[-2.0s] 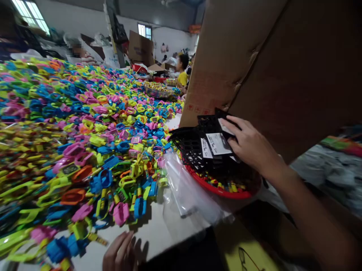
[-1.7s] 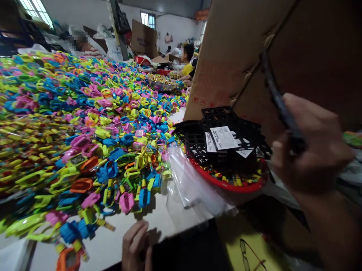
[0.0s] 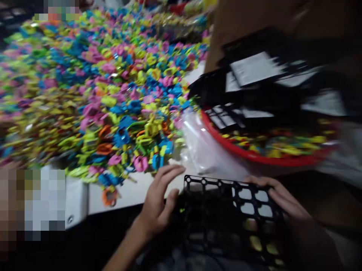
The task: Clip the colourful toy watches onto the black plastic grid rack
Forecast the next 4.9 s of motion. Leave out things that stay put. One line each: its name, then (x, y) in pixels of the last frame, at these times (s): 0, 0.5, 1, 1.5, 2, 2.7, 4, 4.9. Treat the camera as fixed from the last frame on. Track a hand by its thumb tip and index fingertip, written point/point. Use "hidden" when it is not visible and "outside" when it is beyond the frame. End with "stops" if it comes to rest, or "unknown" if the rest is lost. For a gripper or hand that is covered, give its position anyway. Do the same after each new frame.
black plastic grid rack: hidden (159, 217) (158, 204) (162, 202) (155, 197) (162, 200) (160, 191) (167, 200)
blue toy watch: hidden (159, 162) (159, 162) (168, 159) (171, 185) (137, 202) (149, 196) (147, 196)
yellow toy watch: hidden hidden hidden (141, 179) (141, 179) (141, 179) (151, 186) (149, 188)
pink toy watch: (141, 163) (141, 163) (141, 163) (141, 163) (141, 163) (141, 163) (141, 163) (150, 171)
left hand: (175, 189)/(182, 170) (131, 219)/(135, 212) (138, 196)/(142, 190) (147, 198)/(146, 186) (147, 206)/(146, 190) (140, 204)/(142, 198) (138, 206)/(143, 198) (138, 203)/(141, 199)

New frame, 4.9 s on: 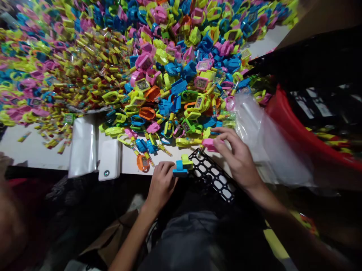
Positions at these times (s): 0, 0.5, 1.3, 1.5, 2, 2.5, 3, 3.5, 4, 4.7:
black plastic grid rack: (209, 178) (198, 168) (205, 164) (208, 167) (208, 169) (200, 167) (206, 179) (206, 180) (210, 180) (210, 180)
blue toy watch: (180, 169) (175, 163) (180, 164) (180, 165) (178, 166) (172, 163) (170, 166) (170, 165) (174, 163) (174, 163)
yellow toy watch: (186, 161) (181, 154) (186, 156) (187, 155) (184, 156) (180, 156) (179, 158) (179, 158) (182, 157) (182, 157)
pink toy watch: (210, 144) (207, 154) (205, 175) (201, 175) (189, 173) (183, 173) (181, 176) (181, 176) (184, 173) (184, 173)
yellow toy watch: hidden hidden hidden hidden hidden hidden hidden (229, 117) (214, 133) (203, 150)
yellow toy watch: hidden hidden hidden hidden hidden hidden hidden (228, 108) (216, 114) (137, 169)
left hand: (176, 172)/(179, 170) (175, 169)/(176, 167) (175, 169)/(177, 164) (175, 169)/(177, 164) (173, 170)/(177, 168) (172, 170)/(173, 174) (173, 171)/(172, 178) (166, 169)/(171, 165) (211, 161)/(188, 116) (156, 160)/(157, 161)
right hand: (214, 140)/(213, 147) (200, 163)/(203, 152) (188, 175)/(187, 172) (188, 176)/(187, 173) (187, 170)/(183, 175) (203, 157)/(197, 151) (210, 147)/(213, 150) (231, 144)/(231, 144) (222, 168)/(222, 170) (191, 155)/(189, 154)

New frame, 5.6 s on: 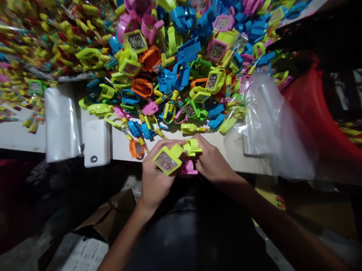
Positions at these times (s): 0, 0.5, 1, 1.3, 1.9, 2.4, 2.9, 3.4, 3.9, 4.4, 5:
black plastic grid rack: (204, 167) (217, 163) (217, 163) (217, 163) (207, 154) (207, 156) (212, 161) (214, 162) (213, 157) (203, 154) (215, 158)
blue toy watch: (177, 155) (177, 155) (177, 155) (177, 155) (172, 156) (176, 156) (172, 156) (172, 153) (165, 157) (165, 156) (173, 157)
yellow toy watch: (186, 147) (186, 147) (186, 147) (186, 147) (183, 148) (185, 149) (182, 149) (181, 148) (175, 146) (175, 146) (179, 147)
pink toy watch: (188, 168) (188, 168) (188, 168) (188, 168) (185, 167) (188, 167) (183, 167) (182, 166) (181, 164) (182, 163) (187, 165)
yellow toy watch: (193, 148) (196, 142) (196, 142) (196, 142) (193, 142) (196, 142) (192, 143) (192, 142) (183, 138) (183, 139) (187, 139)
yellow toy watch: (168, 160) outside (275, 216) (259, 172) (204, 165) (198, 162) (193, 162) (192, 160) (189, 154) (188, 152) (192, 153)
yellow toy watch: (189, 129) (189, 129) (189, 129) (189, 129) (189, 129) (189, 129) (189, 129) (189, 129) (189, 129) (185, 122) (212, 173)
left hand: (186, 154)/(186, 142) (197, 222)/(187, 178) (165, 206)/(173, 195) (151, 189)/(152, 180) (170, 162)/(176, 156) (170, 162)/(176, 155) (171, 161)/(176, 160) (173, 158)/(176, 160) (174, 157)/(176, 158) (176, 158)/(177, 155) (173, 160)/(175, 157)
right hand: (197, 155)/(187, 148) (212, 187)/(202, 177) (211, 191)/(216, 191) (216, 165)/(223, 160) (197, 165)/(191, 162) (195, 164)/(187, 164) (197, 165)/(184, 161) (192, 164)/(195, 143) (194, 160)/(186, 138) (199, 127)/(194, 124) (198, 175)/(195, 172)

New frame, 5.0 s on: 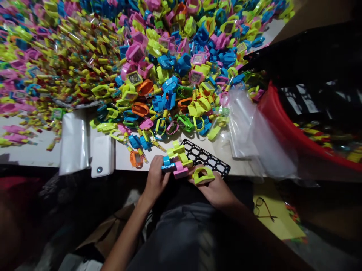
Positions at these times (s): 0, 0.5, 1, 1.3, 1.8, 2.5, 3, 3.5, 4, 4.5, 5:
black plastic grid rack: (204, 162) (204, 160) (202, 161) (196, 157) (201, 168) (201, 174) (202, 173) (201, 168) (202, 168) (204, 177) (194, 162)
pink toy watch: (180, 170) (181, 168) (181, 170) (178, 170) (173, 170) stops
yellow toy watch: (203, 176) (198, 175) (194, 175) (192, 177) (185, 179) stops
yellow toy watch: (199, 125) (199, 125) (199, 125) (199, 125) (206, 118) (201, 134) (190, 143) (185, 139) (184, 143) stops
yellow toy watch: hidden hidden hidden hidden (196, 116) (196, 116) (196, 116) (196, 116) (210, 107) (214, 148) (198, 159)
right hand: (191, 179)/(188, 176) (200, 177)/(191, 180) (195, 177)/(184, 176) (200, 163)/(190, 162) (205, 122)/(208, 112) (192, 140)/(192, 131) (194, 149)/(184, 140) (198, 137)/(186, 131) (209, 117)/(209, 100) (206, 151)/(204, 141) (194, 161)/(187, 159)

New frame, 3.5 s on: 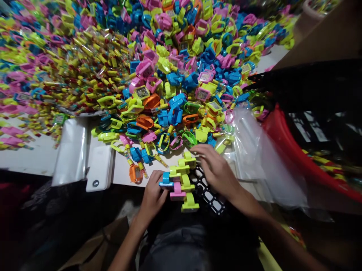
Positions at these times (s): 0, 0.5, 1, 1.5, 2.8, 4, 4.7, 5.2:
black plastic grid rack: (205, 191) (205, 191) (206, 201) (198, 184) (205, 186) (206, 189) (203, 189) (202, 187)
yellow toy watch: (201, 135) (218, 130) (221, 172) (202, 181) (195, 175) (189, 170) stops
blue toy watch: hidden (205, 137) (205, 137) (205, 137) (205, 137) (233, 166) (219, 172) (217, 176)
right hand: (203, 158)/(191, 150) (216, 140)/(217, 123) (212, 176)/(210, 163) (197, 183)/(190, 180) (198, 190)/(187, 184) (222, 173)/(225, 170) (218, 180)/(215, 179) (206, 183)/(210, 178)

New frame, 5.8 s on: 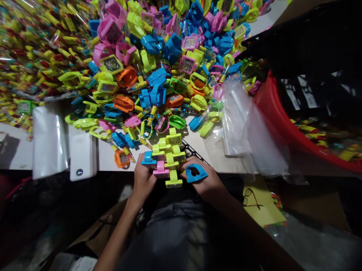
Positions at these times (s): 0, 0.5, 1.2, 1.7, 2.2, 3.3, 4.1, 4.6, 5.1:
black plastic grid rack: (192, 160) (195, 154) (192, 157) (185, 157) (185, 157) (185, 157) (185, 157) (189, 158) (192, 159)
blue toy watch: (149, 159) (151, 156) (152, 144) (146, 138) stops
yellow toy watch: (157, 151) (157, 145) (157, 136) (153, 132) (153, 132) (153, 132) (153, 132) (157, 132) (156, 132)
pink toy watch: (161, 169) (164, 162) (160, 154) (154, 149) stops
yellow toy watch: (164, 144) (162, 138) (164, 130) (160, 126) (160, 126) (160, 126) (160, 126) (165, 126) (164, 126)
yellow toy watch: (171, 161) (172, 153) (169, 145) (164, 142) (164, 142) (164, 142) (164, 142) (168, 142) (167, 142)
yellow toy watch: (174, 179) (179, 169) (173, 163) (165, 160) stops
yellow toy watch: (174, 137) (169, 129) (172, 123) (169, 120) (169, 120) (169, 120) (169, 120) (173, 121) (174, 120)
yellow toy watch: (178, 153) (177, 143) (176, 137) (171, 135) (171, 135) (171, 135) (171, 135) (175, 135) (175, 137)
blue toy watch: (196, 173) (188, 158) (183, 153) (175, 152) (175, 152) (175, 152) (175, 152) (179, 152) (178, 153)
orange toy watch: (122, 159) (122, 159) (120, 160) (120, 163) hidden (150, 182) (158, 176) stops
blue toy watch: (119, 139) (119, 139) (119, 139) (119, 139) (209, 175) (194, 170) (189, 177) (193, 172) (181, 165)
left hand: (158, 167)/(160, 167) (157, 163)/(157, 162) (138, 164)/(125, 152) (126, 163)/(125, 154) unknown
right hand: (183, 173)/(183, 173) (189, 161)/(184, 164) (183, 162)/(175, 158) (189, 168)/(184, 162) (185, 188)/(183, 183) (173, 172)/(178, 169) (175, 170)/(176, 173) (178, 169)/(178, 173) (181, 171)/(174, 170)

